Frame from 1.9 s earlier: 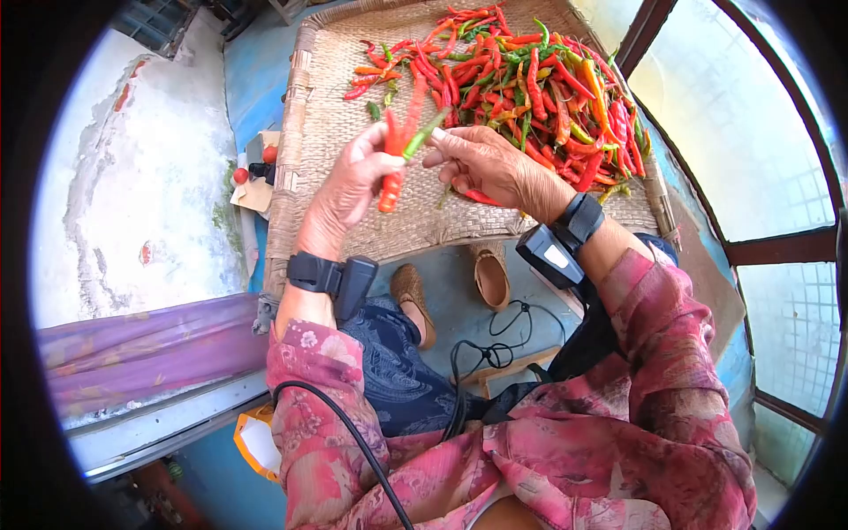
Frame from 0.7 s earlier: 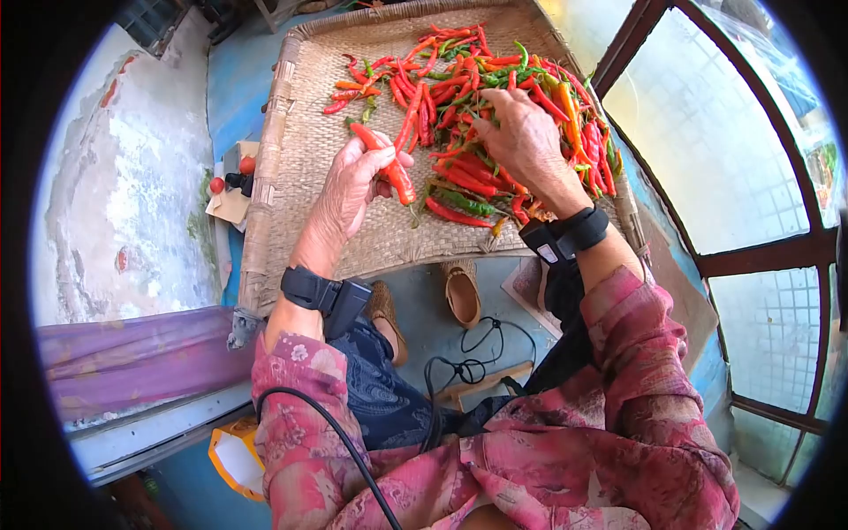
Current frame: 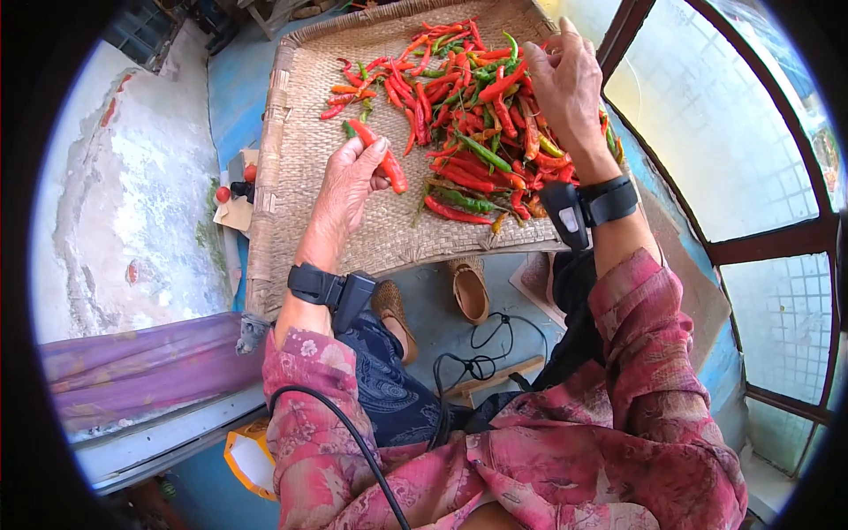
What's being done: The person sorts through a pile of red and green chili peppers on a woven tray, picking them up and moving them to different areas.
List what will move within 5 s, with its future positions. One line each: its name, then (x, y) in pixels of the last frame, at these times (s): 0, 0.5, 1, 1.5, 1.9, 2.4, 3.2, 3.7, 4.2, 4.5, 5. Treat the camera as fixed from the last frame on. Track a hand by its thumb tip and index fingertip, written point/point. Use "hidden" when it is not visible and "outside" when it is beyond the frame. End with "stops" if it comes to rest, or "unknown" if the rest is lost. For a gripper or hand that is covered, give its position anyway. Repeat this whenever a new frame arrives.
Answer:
left hand: (386, 142)/(390, 146) (399, 120)/(390, 115) (419, 117)/(415, 83) (382, 177)/(369, 157) (350, 178)/(339, 177) (401, 159)/(400, 150) (351, 138)/(350, 134) (390, 156)/(394, 151) (359, 151)/(362, 146) (381, 137)/(388, 134) (378, 139)/(390, 134)
right hand: (533, 36)/(554, 26) (481, 86)/(498, 64) (512, 79)/(519, 53) (495, 93)/(495, 79) (433, 190)/(420, 177) (414, 166)/(410, 153) (477, 75)/(478, 50) (422, 176)/(421, 166) (482, 65)/(492, 62) (422, 136)/(424, 112) (418, 174)/(412, 163)

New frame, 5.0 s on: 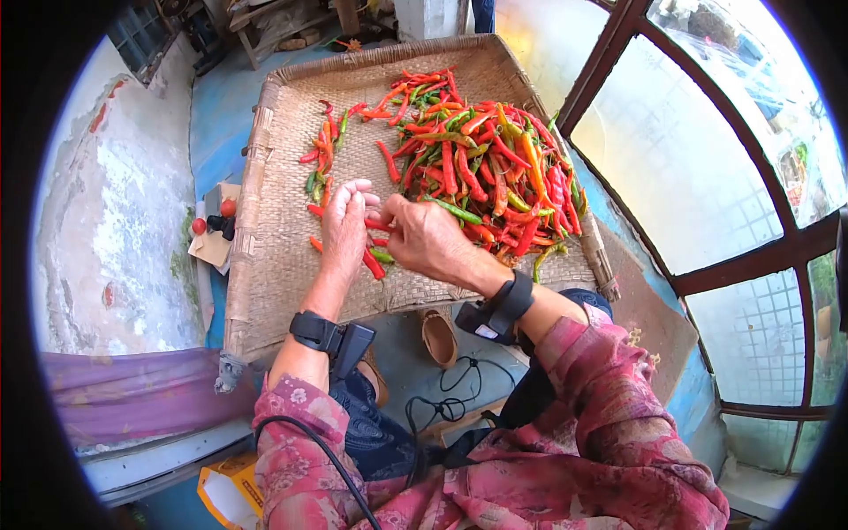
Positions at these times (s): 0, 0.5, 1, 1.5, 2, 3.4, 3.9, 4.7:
short green chili: (382, 254) (382, 254) (382, 254) (357, 210) (377, 218) hidden hidden hidden
left hand: (358, 192)/(370, 187) (341, 177)/(357, 178) (361, 255)/(373, 228) (353, 222)/(345, 219) (383, 233)/(388, 215) (415, 229)/(421, 223) (265, 189)/(270, 182) (267, 393)/(268, 393)
right hand: (396, 228)/(390, 218) (371, 238)/(382, 223) (476, 124)/(485, 113) (426, 176)/(427, 166) (384, 208)/(389, 225) (408, 205)/(415, 192) (482, 116)/(497, 104) (338, 252)/(339, 241)

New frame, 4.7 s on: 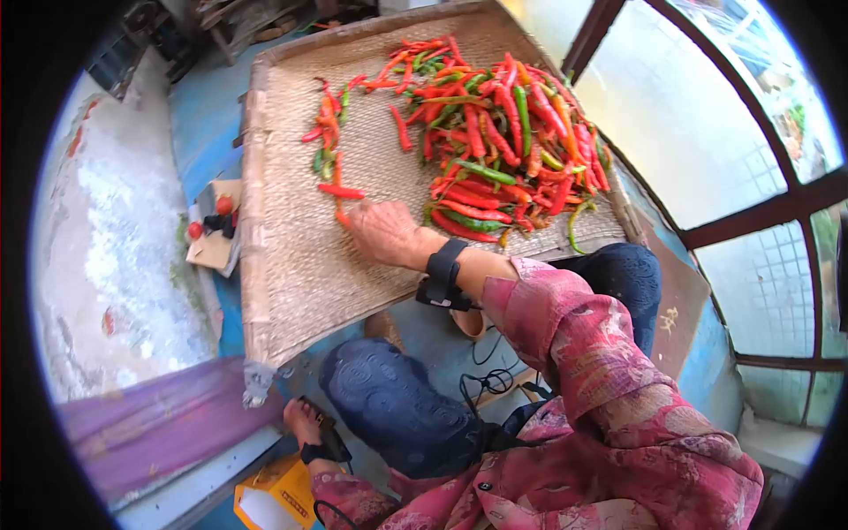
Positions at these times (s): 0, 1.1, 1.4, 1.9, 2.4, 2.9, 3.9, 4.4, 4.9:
right hand: (362, 231)/(360, 219) (409, 153)/(396, 128) unknown

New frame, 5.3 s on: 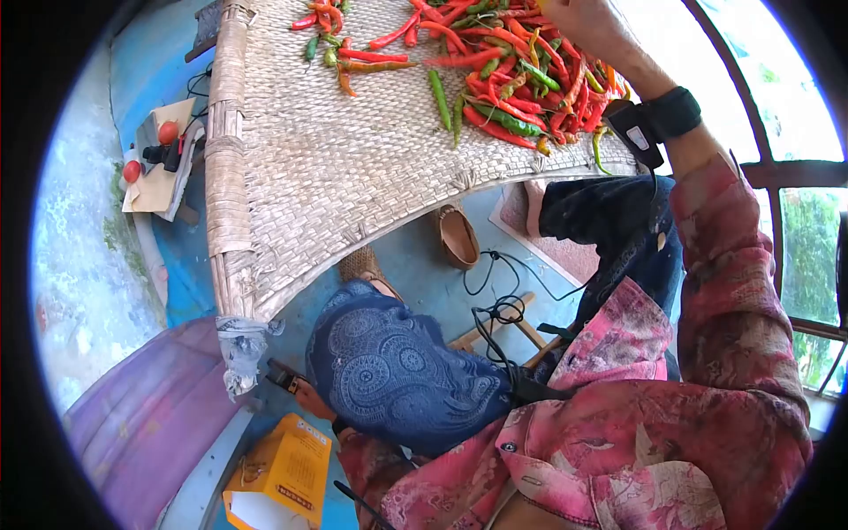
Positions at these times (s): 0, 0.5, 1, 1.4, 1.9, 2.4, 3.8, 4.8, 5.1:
black mobile phone: (282, 376) (286, 379) (288, 384) hidden hidden hidden (304, 385) stops
long green chili: hidden hidden (555, 20) outside outside hidden (528, 4) outside outside
left hand: (299, 379)/(307, 385) (313, 387)/(301, 387) (324, 366)/(310, 362) (293, 390)/(281, 379) (227, 333)/(210, 307) (331, 5)/outside (512, 3)/outside outside (535, 6)/(518, 8)
right hand: outside (563, 35)/(566, 21) (583, 13)/(584, 14) outside (500, 13)/(504, 15) (552, 64)/(559, 61) (545, 37)/(524, 41) unknown

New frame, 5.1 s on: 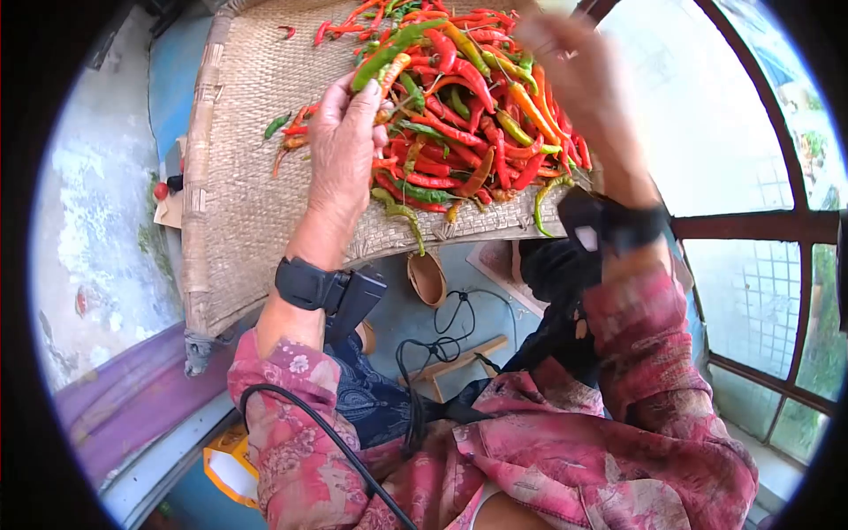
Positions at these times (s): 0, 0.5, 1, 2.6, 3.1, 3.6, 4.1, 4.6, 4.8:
long green chili: (391, 50) (383, 58) (410, 69) (385, 184) hidden hidden hidden hidden (85, 253)
long orange chili: (534, 113) (534, 113) (472, 40) hidden (405, 109) stops
left hand: (374, 81)/(376, 80) (371, 94)/(380, 88) (399, 99)/(410, 102) (249, 140)/(274, 77) (250, 191)/(290, 100) (136, 300)/(129, 277) (133, 325)/(158, 346) (124, 368)/(173, 364) (110, 206)/(157, 197)
right hand: (538, 31)/(538, 25) (491, 13)/(493, 4) outside (484, 53)/(489, 50) (478, 65)/(493, 65) (505, 42)/(511, 49) (462, 73)/(493, 75) (468, 45)/(494, 53) (474, 43)/(487, 47)

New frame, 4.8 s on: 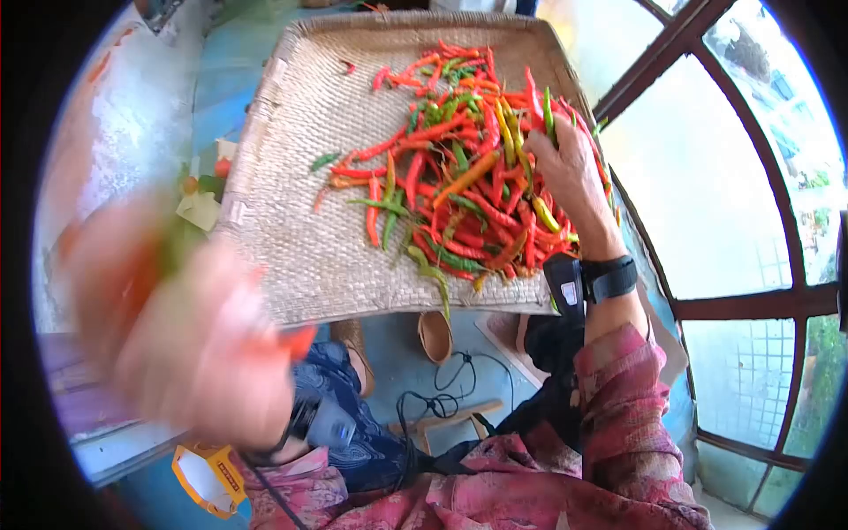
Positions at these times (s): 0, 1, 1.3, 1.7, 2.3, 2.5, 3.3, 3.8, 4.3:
long green chili: (172, 238) (395, 176) (405, 188) hidden hidden hidden hidden hidden hidden
plump orange chili: hidden (380, 138) (399, 146) (377, 151) (400, 151) (387, 153) (390, 138) hidden hidden
left hand: (220, 204)/(272, 216) (374, 153)/(373, 155) (392, 162)/(389, 148) (371, 165)/(369, 152) (392, 167)/(384, 153) (377, 162)/(375, 153) (384, 167)/(376, 147) (406, 176)/(397, 157) (384, 167)/(382, 152)
right hand: (530, 132)/(539, 136) (492, 130)/(489, 96) (416, 190)/(415, 158) (508, 127)/(514, 137) (576, 146)/(580, 144) (559, 127)/(557, 118) (451, 125)/(451, 97) (449, 118)/(460, 92) (397, 176)/(391, 170)

